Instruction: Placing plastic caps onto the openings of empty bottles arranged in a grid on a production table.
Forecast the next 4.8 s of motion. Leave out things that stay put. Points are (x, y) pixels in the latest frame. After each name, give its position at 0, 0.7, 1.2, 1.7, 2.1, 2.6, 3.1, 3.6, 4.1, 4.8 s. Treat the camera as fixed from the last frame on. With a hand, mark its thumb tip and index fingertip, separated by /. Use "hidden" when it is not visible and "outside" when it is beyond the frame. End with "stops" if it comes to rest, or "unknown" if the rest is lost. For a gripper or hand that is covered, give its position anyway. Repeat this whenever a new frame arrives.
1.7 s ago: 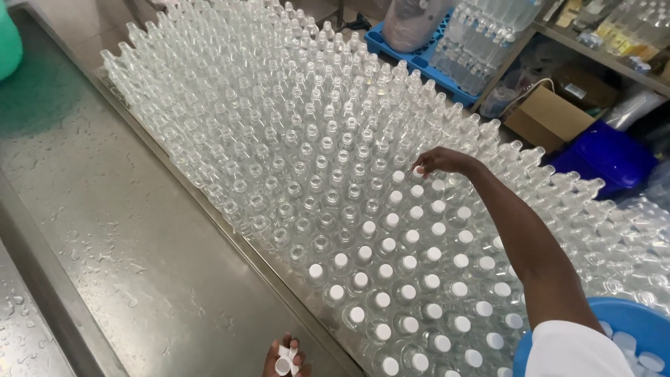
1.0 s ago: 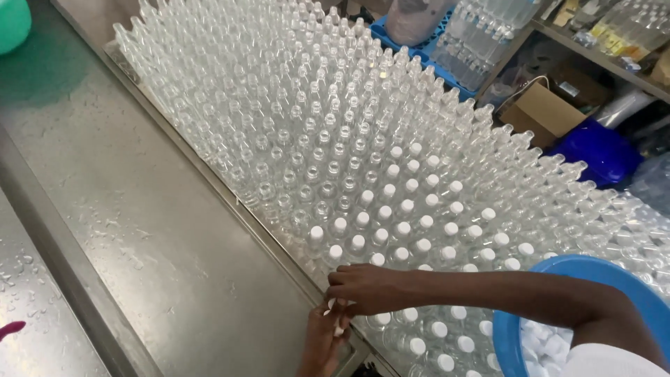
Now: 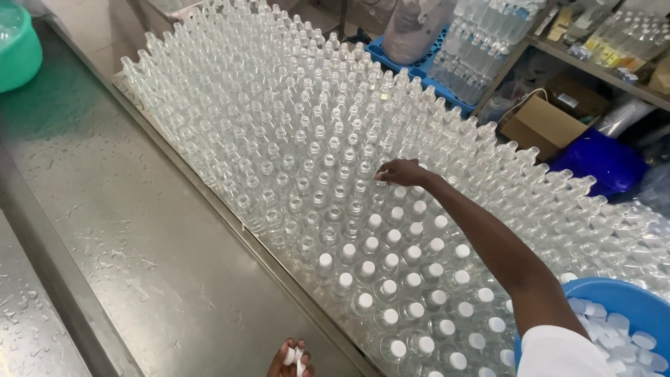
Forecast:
handful of white caps: (296, 359) (319, 342) (352, 354) (301, 372) (298, 364) (310, 349) (343, 355) (313, 364) (279, 371) hidden
white bottle cap: hidden hidden (338, 326) (378, 196) (376, 195) (375, 198) stops
white bottle cap: hidden hidden hidden hidden hidden hidden (340, 331) (359, 206) (354, 203) (354, 209)
left hand: (284, 344)/(291, 341) (307, 332)/(316, 325) (321, 324)/(356, 317) (299, 353)/(301, 339) (292, 348)/(296, 336) (307, 336)/(312, 319) (328, 324)/(350, 318) (315, 359)/(308, 335) (275, 360)/(273, 349) (315, 355)/(292, 310)
right hand: (374, 176)/(376, 178) (368, 188)/(373, 177) (341, 329)/(328, 319) (372, 197)/(381, 195) (371, 196)/(370, 197) (373, 196)/(369, 196) (347, 336)/(328, 315) (354, 214)/(352, 198) (351, 204)/(348, 205) (334, 341)/(309, 329)

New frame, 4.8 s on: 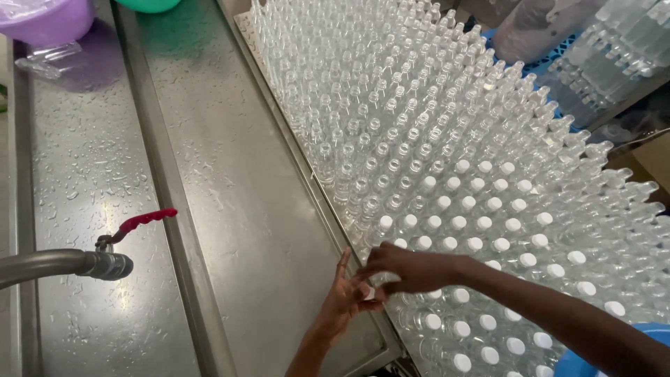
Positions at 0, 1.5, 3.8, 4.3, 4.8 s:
blue basin of caps: (618, 358) (618, 358) outside outside outside
white bottle cap: (367, 292) (418, 199) hidden hidden hidden
left hand: (363, 289)/(346, 251) (305, 330)/(296, 316) outside/(626, 376) outside outside
right hand: (380, 288)/(359, 271) (414, 199)/(411, 199) outside outside outside

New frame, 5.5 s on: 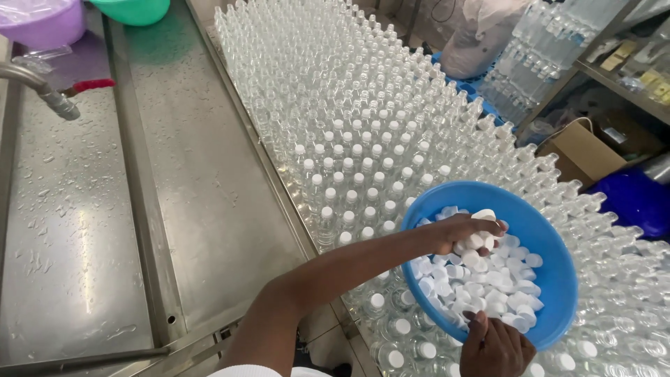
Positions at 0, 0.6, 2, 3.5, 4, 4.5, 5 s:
handful of white caps: (482, 232) (480, 241) (217, 195) (236, 177) (232, 180) (225, 193) (243, 189)
white bottle cap: hidden hidden hidden hidden (267, 148) (324, 126) (322, 126)
left hand: (504, 231)/(507, 230) (501, 242)/(506, 237) (220, 179)/(226, 177) (234, 160)/(240, 165) (232, 166)/(235, 168) (224, 179)/(228, 180) (245, 176)/(249, 177)
right hand: (486, 311)/(470, 315) (489, 275)/(509, 255) (309, 137)/(315, 136) (274, 153)/(274, 146) (259, 146)/(259, 143) (315, 122)/(320, 125) (315, 120)/(317, 126)

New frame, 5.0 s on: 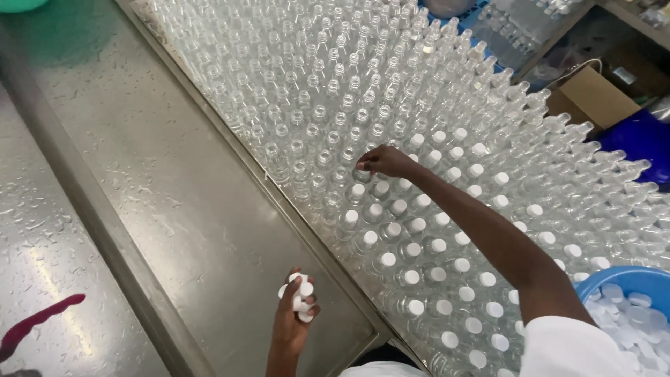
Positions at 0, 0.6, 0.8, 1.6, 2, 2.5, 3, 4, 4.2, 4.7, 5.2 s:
handful of white caps: (299, 296) (326, 295) (330, 302) (306, 299) (298, 294) (319, 277) (350, 254) (323, 276) (325, 277) (334, 272) (360, 287)
left hand: (298, 279)/(298, 270) (329, 276)/(332, 273) (340, 287)/(341, 275) (307, 284)/(311, 270) (298, 280)/(300, 268) (321, 262)/(324, 251) (352, 240)/(351, 240) (327, 270)/(333, 257) (328, 269)/(336, 258) (338, 255)/(344, 248) (353, 262)/(372, 273)
right hand: (358, 165)/(357, 167) (343, 284)/(318, 264) (338, 290)/(321, 279) (420, 118)/(424, 106) (415, 111)/(419, 116) (417, 114)/(413, 116) (372, 243)/(344, 235) (397, 122)/(391, 111) (395, 117)/(394, 115) (396, 118)/(390, 123) (350, 260)/(331, 268)

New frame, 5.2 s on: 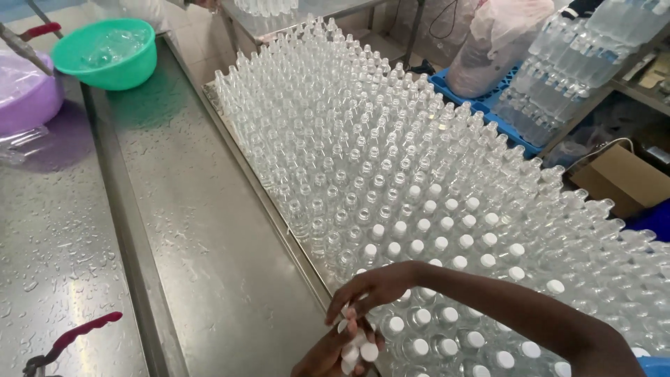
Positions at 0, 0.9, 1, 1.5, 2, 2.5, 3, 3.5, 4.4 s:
handful of white caps: (356, 349) (326, 358) (324, 360) (324, 360) (331, 346) (333, 358) (320, 350) (309, 361) (315, 331)
white bottle cap: hidden hidden hidden hidden hidden hidden (345, 272) (395, 191) (375, 199)
left hand: (351, 321)/(370, 336) (327, 343)/(327, 345) (324, 344)/(324, 349) (325, 339)/(326, 345) (336, 325)/(346, 307) (340, 342)/(345, 309) (323, 329)/(314, 293) (309, 337)/(305, 310) (310, 308)/(320, 293)
right hand: (347, 317)/(330, 324) (401, 216)/(404, 202) (398, 216)/(405, 207) (400, 209)/(399, 209) (398, 208)/(400, 209) (335, 316)/(318, 322) (346, 270)/(337, 269) (391, 190)/(390, 188) (369, 203)/(368, 194)

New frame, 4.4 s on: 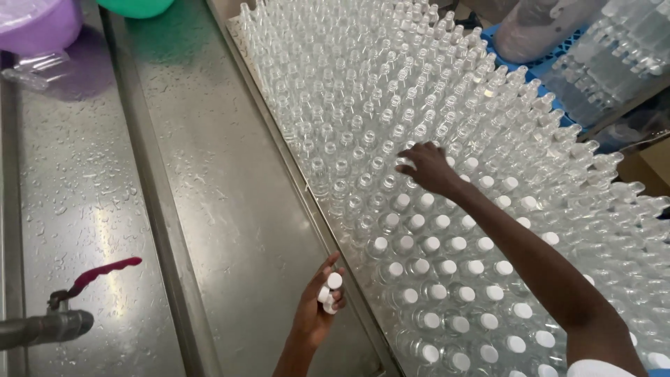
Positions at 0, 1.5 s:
handful of white caps: (330, 292) (307, 317)
white bottle cap: (405, 164) (411, 177)
left hand: (327, 270)/(337, 255) (300, 297)/(308, 294)
right hand: (398, 168)/(398, 158) (405, 176)/(406, 178)

